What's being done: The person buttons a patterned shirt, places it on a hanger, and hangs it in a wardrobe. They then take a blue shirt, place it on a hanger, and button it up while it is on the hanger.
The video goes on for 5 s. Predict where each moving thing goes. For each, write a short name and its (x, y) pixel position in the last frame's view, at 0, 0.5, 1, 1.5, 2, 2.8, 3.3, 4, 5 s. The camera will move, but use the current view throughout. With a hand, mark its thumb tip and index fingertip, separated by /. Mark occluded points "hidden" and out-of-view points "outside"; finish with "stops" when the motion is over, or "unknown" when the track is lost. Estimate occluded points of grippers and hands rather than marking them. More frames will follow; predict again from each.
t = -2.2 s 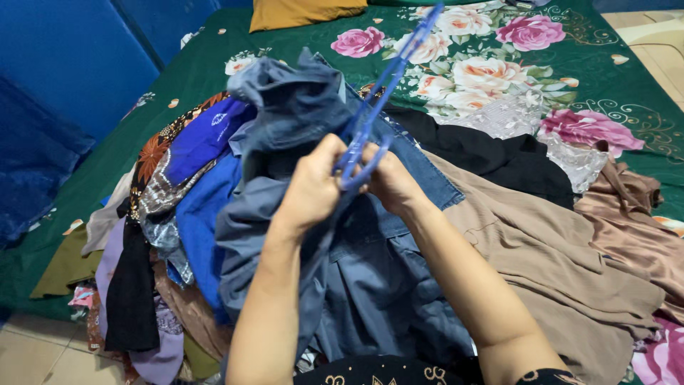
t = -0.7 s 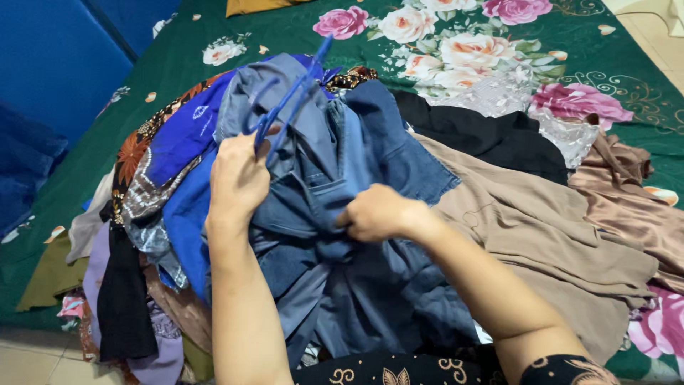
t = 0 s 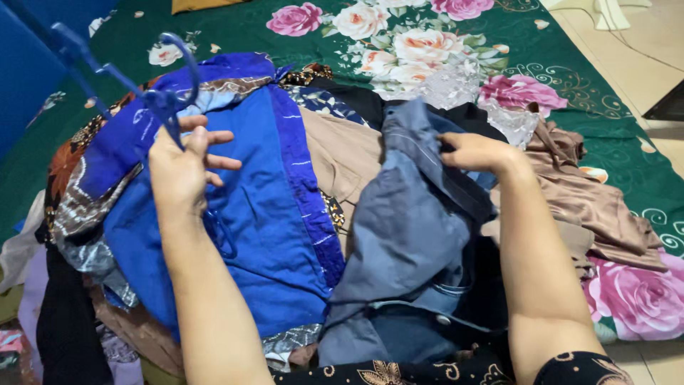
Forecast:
blue plastic hanger: (158, 105) (331, 115) (358, 126) (84, 121) (68, 145) (350, 144) (53, 150) (314, 126) (78, 125)
gray-blue button-up shirt: (395, 230) (391, 232) (394, 220) (247, 154) (258, 168) (310, 200) (269, 199) (330, 224) (286, 213)
denim garment with white buttons: (454, 241) (451, 261) (451, 261) (383, 217) (405, 197) (421, 200) (406, 199) (462, 189) (489, 158)
left hand: (200, 127)/(201, 120) (334, 141)/(342, 129) (387, 151)/(386, 138) (132, 116)/(135, 103) (118, 128)/(97, 117) (338, 166)/(346, 144) (86, 156)/(83, 151) (307, 151)/(320, 117) (126, 133)/(112, 124)
right hand: (444, 158)/(436, 143) (419, 165)/(425, 144) (408, 107)/(398, 108) (439, 176)/(430, 161) (489, 140)/(479, 127) (356, 161)/(345, 154) (461, 180)/(465, 174) (372, 143)/(363, 136) (436, 119)/(436, 110)

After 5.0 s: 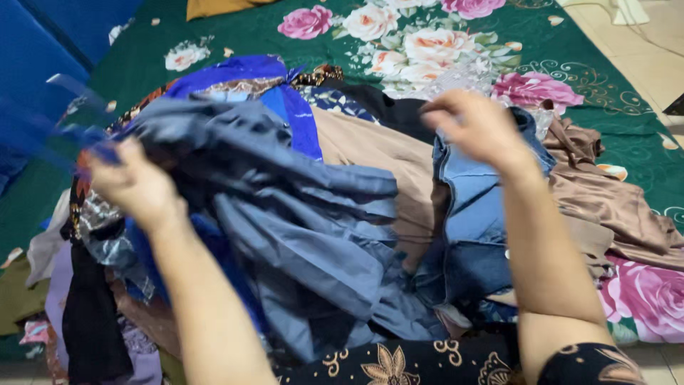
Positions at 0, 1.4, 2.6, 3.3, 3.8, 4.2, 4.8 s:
blue plastic hanger: (85, 139) (119, 120) (226, 129) (84, 138) (25, 183) (106, 150) (121, 139)
gray-blue button-up shirt: (289, 219) (320, 215) (346, 230) (283, 219) (293, 216) (308, 229) (330, 236)
left hand: (131, 145)/(117, 137) (152, 142)/(154, 135) (248, 150)/(255, 123) (156, 135)/(161, 131) (29, 172)/(26, 163) (128, 162)/(120, 154) (116, 156)/(126, 149)
right hand: (434, 123)/(434, 114) (324, 241)/(322, 227) (346, 151)/(329, 138) (326, 303)/(310, 196) (393, 176)/(374, 170) (381, 143)/(400, 153) (385, 150)/(393, 162)

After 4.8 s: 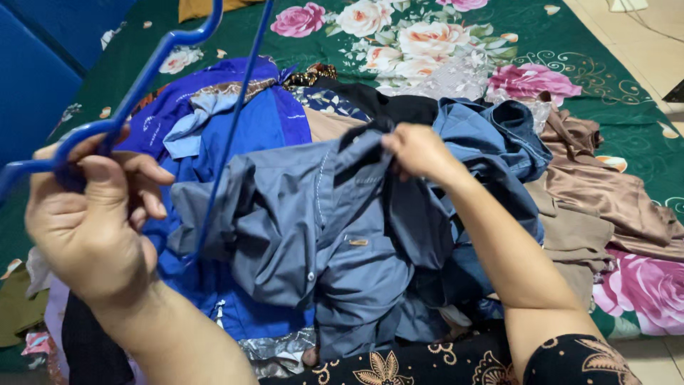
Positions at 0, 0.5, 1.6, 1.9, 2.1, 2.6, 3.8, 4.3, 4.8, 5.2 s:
blue plastic hanger: (107, 134) (247, 163) (319, 147) (341, 131) (355, 129) (375, 133) (372, 74) (291, 172) (242, 135) (260, 121)
gray-blue button-up shirt: (331, 230) (345, 231) (362, 246) (353, 237) (359, 236) (357, 238) (362, 216) (346, 259) (326, 233) (329, 230)
left hand: (102, 152)/(113, 144) (238, 168)/(250, 171) (331, 157)/(339, 155) (234, 126)/(244, 128) (265, 156)/(274, 150) (369, 166)/(339, 139) (319, 224)/(324, 196) (287, 125)/(287, 113) (199, 56)/(195, 75) (234, 59)/(237, 90)
right hand: (386, 140)/(394, 153) (398, 118)/(411, 127) (366, 161)/(368, 143) (400, 134)/(401, 125) (415, 131)/(410, 119) (433, 126)/(429, 118) (419, 97)/(423, 82) (354, 177)/(346, 161) (438, 143)/(434, 138) (397, 148)/(391, 115)

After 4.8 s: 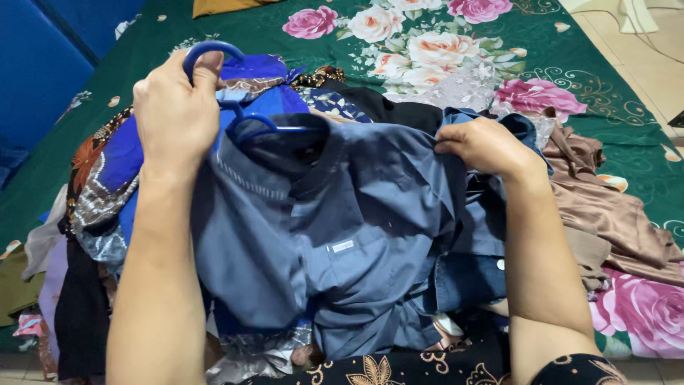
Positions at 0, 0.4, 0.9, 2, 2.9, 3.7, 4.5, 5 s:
blue plastic hanger: (251, 126) (272, 114) (304, 116) (297, 113) stops
left hand: (216, 46)/(210, 64) (248, 51)/(249, 82) (212, 186)/(224, 179) (239, 151)/(225, 138) (311, 168)/(305, 162) (325, 172)/(320, 169) (319, 164)/(317, 160) (333, 227)/(325, 222)
right hand: (441, 149)/(438, 144) (401, 151)/(397, 118) (405, 136)/(403, 136) (356, 178)/(364, 169) (339, 199)/(350, 182) (337, 173)/(343, 172) (333, 190)/(342, 197) (335, 214)/(343, 218)

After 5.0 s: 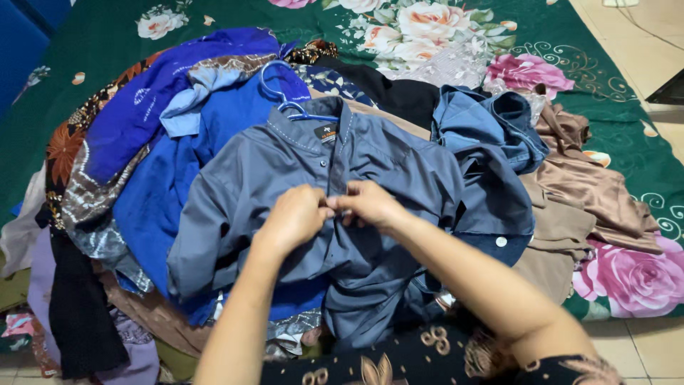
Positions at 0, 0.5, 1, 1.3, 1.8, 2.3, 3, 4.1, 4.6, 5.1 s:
gray-blue button-up shirt: (326, 225) (336, 212) stops
left hand: (330, 213)/(321, 208) (328, 212)/(323, 211) (328, 214)/(327, 208) (327, 215)/(327, 210) (319, 210)/(320, 203) (335, 220)/(335, 215) (333, 219)/(333, 213) (329, 215)/(329, 211) (325, 211)/(326, 206) (337, 210)/(337, 205)
right hand: (331, 200)/(339, 204) (338, 213)/(347, 218) (349, 210)/(348, 216) (350, 209)/(347, 214) (365, 200)/(361, 208) (357, 208)/(362, 211) (361, 190)/(364, 186) (369, 181)/(367, 181) (367, 187)/(367, 183) (356, 213)/(355, 212)

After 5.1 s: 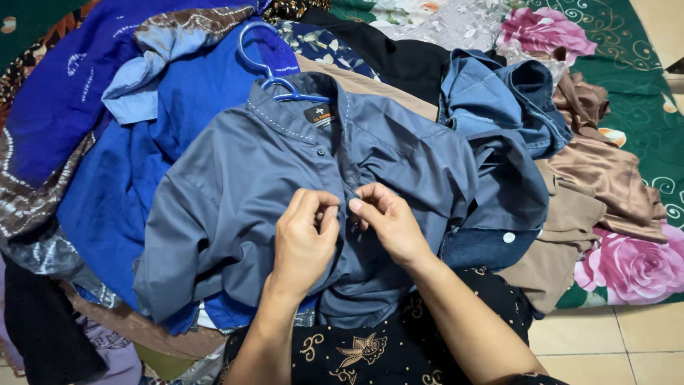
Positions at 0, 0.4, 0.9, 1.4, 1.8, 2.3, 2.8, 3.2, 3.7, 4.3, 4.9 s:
left hand: (333, 208)/(332, 202) (336, 208)/(335, 201) (336, 213)/(335, 206) (331, 236)/(336, 224) (331, 243)/(336, 235) (340, 241)/(338, 232) (326, 180)/(319, 179) (332, 175)/(322, 174) (334, 174)/(331, 170) (333, 173)/(331, 166) (326, 172)/(322, 166)
right hand: (353, 204)/(351, 200) (350, 201)/(348, 201) (347, 209)/(344, 205) (342, 206)/(349, 206) (344, 201)/(352, 203) (344, 188)/(354, 177) (345, 178)/(347, 176) (347, 176)/(347, 171) (345, 177)/(345, 173) (350, 175)/(343, 166) (349, 178)/(345, 167)

